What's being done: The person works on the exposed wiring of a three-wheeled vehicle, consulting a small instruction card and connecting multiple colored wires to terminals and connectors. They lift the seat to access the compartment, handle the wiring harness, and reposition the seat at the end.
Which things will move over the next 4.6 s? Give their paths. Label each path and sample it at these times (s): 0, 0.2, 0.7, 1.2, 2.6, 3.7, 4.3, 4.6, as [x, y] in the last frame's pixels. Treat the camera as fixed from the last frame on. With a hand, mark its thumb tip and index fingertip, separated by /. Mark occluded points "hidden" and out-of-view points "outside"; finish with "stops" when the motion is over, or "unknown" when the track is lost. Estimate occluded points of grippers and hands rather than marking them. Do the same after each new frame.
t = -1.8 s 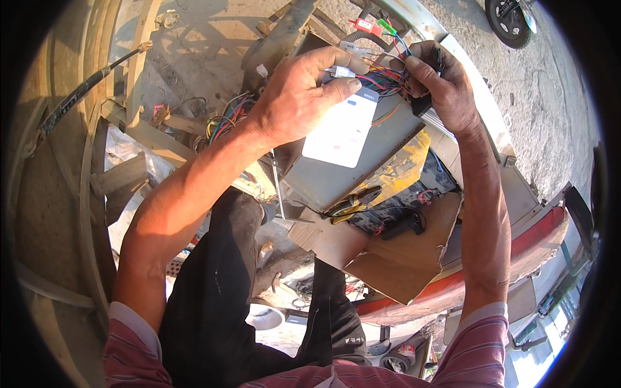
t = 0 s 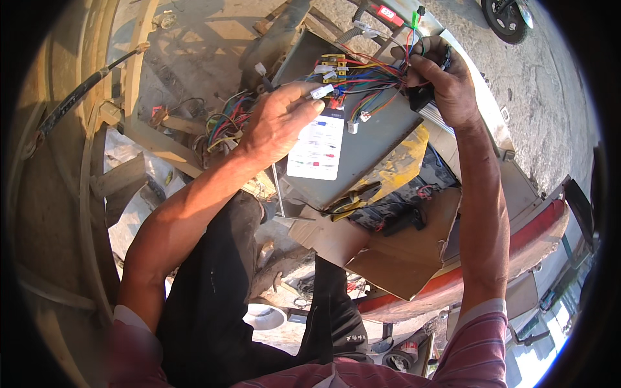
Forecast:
white instruction card: [316, 144] [316, 142] [355, 115] [353, 120] [347, 126] [355, 161] stops
bundle of colored wires with connectors: [369, 78] [370, 76] [385, 69] [393, 69] [392, 75] [378, 75] [368, 80] [370, 77]
left hand: [321, 103]/[329, 94] [323, 104]/[327, 81] [357, 81]/[368, 78] [376, 76]/[382, 73] [375, 91]/[377, 82] [387, 120]/[382, 115] stops
right hand: [414, 55]/[411, 54] [408, 58]/[411, 55] [406, 60]/[410, 58] [405, 62]/[410, 59] [415, 59]/[413, 62] [416, 60]/[415, 59] [373, 66]/[389, 65] [393, 51]/[391, 54]

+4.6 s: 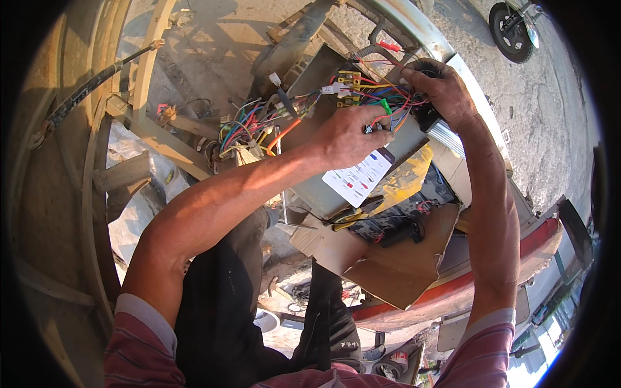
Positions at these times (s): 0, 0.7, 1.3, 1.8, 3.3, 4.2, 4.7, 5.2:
white instruction card: [359, 175] [358, 168] [370, 147] [371, 137] [362, 130] [353, 181] [352, 178] [365, 181]
bundle of colored wires with connectors: [382, 96] [398, 98] [409, 92] [408, 90] [406, 97] [402, 112] [396, 109] [397, 103]
left hand: [391, 138]/[387, 130] [389, 129]/[382, 126] [400, 101]/[402, 98] [395, 92]/[401, 91] [394, 78]/[392, 78] [385, 143]/[392, 135] [385, 131]/[389, 127] [402, 138]/[404, 133]
right hand: [406, 72]/[403, 74] [441, 84]/[428, 79] [439, 90]/[431, 81] [440, 89]/[430, 78] [450, 90]/[441, 85] [419, 182]/[424, 174] [414, 184]/[414, 166] [412, 151]/[422, 131]

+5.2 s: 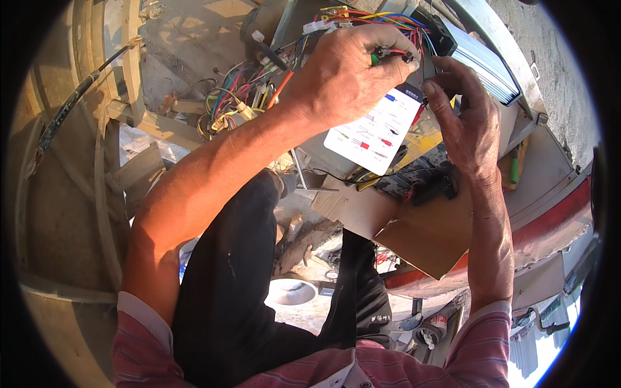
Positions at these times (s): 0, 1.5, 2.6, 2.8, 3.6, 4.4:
white instruction card: [374, 127] [369, 126] [366, 124] [361, 119] [350, 93] [368, 77]
bundle of colored wires with connectors: [396, 29] [397, 30] [391, 30] [388, 30] [403, 34] [415, 37]
left hand: [409, 68]/[412, 63] [405, 68]/[401, 61] [403, 76]/[401, 67] [390, 64]/[389, 61] [386, 39]/[380, 32] [403, 33]/[406, 25]
right hand: [428, 86]/[436, 61] [413, 72]/[410, 66] [410, 70]/[412, 53] [420, 70]/[420, 55] [420, 93]/[417, 74] [432, 85]/[431, 70]

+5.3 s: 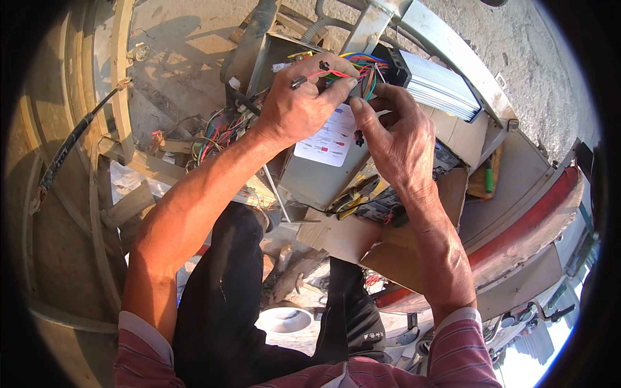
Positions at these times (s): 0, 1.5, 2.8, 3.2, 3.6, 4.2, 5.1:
white instruction card: [327, 132] [329, 133] [333, 114] [332, 113] [327, 118] [327, 122] [337, 124]
bundle of colored wires with connectors: [361, 71] [364, 68] [356, 56] [355, 56] [356, 58] stops
ribbed silver controller box: [435, 85] [435, 85] [426, 93] stops
left hand: [345, 90]/[351, 84] [352, 93]/[356, 88] [349, 61]/[345, 56] [350, 59]/[351, 56] [343, 62]/[349, 56] [343, 70]/[344, 62] [363, 66]/[363, 62]
right hand: [357, 109]/[372, 96] [410, 31]/[404, 29] [388, 46]/[388, 39] [394, 40]/[387, 38] [402, 35]/[391, 40] [403, 42]/[394, 47] [406, 45]/[394, 51]

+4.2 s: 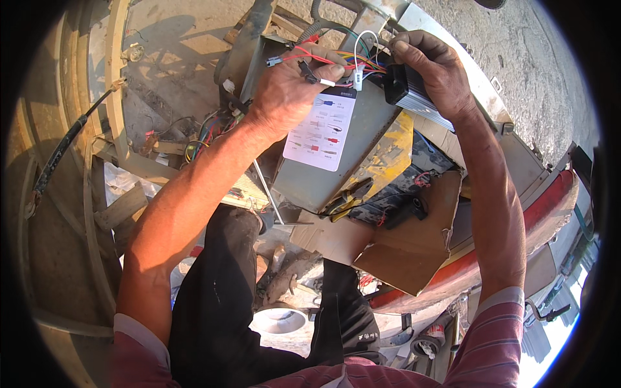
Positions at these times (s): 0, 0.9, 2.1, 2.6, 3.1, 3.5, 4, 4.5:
left hand: [337, 73]/[339, 65] [358, 70]/[358, 65] [351, 69]/[349, 63] [343, 72]/[339, 66] [341, 72]/[334, 64] [343, 66]/[339, 61] [344, 53]/[343, 55] [354, 61]/[350, 63]
right hand: [399, 46]/[390, 50] [401, 49]/[389, 54] [426, 38]/[415, 46] [441, 43]/[399, 44] [435, 44]/[395, 47] [437, 45]/[397, 47] [438, 43]/[401, 44] [427, 42]/[397, 55]

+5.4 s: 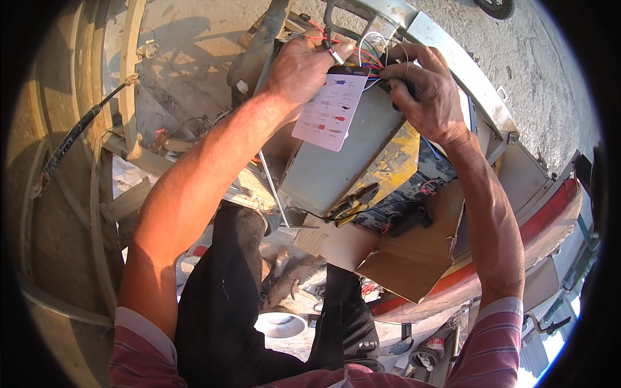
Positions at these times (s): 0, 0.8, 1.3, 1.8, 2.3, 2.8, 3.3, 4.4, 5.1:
white instruction card: [330, 108] [333, 110] [328, 115] [335, 133] [337, 147] [337, 158] [337, 147] [322, 176] [322, 173]
bundle of colored wires with connectors: [361, 60] [367, 66] [370, 73] [368, 73] [371, 79] [364, 76] [368, 76] [353, 79] [349, 80]
left hand: [354, 46]/[354, 48] [353, 49]/[357, 49] [351, 52]/[356, 56] [363, 68]/[363, 69] [360, 89]/[367, 82] [367, 108]/[372, 102] [360, 76]/[367, 72] [364, 119]/[366, 109] [360, 130]/[362, 122]
right hand: [399, 85]/[388, 73] [405, 96]/[399, 90] [408, 100]/[401, 92] [411, 98]/[398, 88] [410, 97]/[397, 86] [382, 94]/[385, 61] [415, 85]/[409, 80] [394, 130]/[393, 115] [386, 139]/[384, 121]

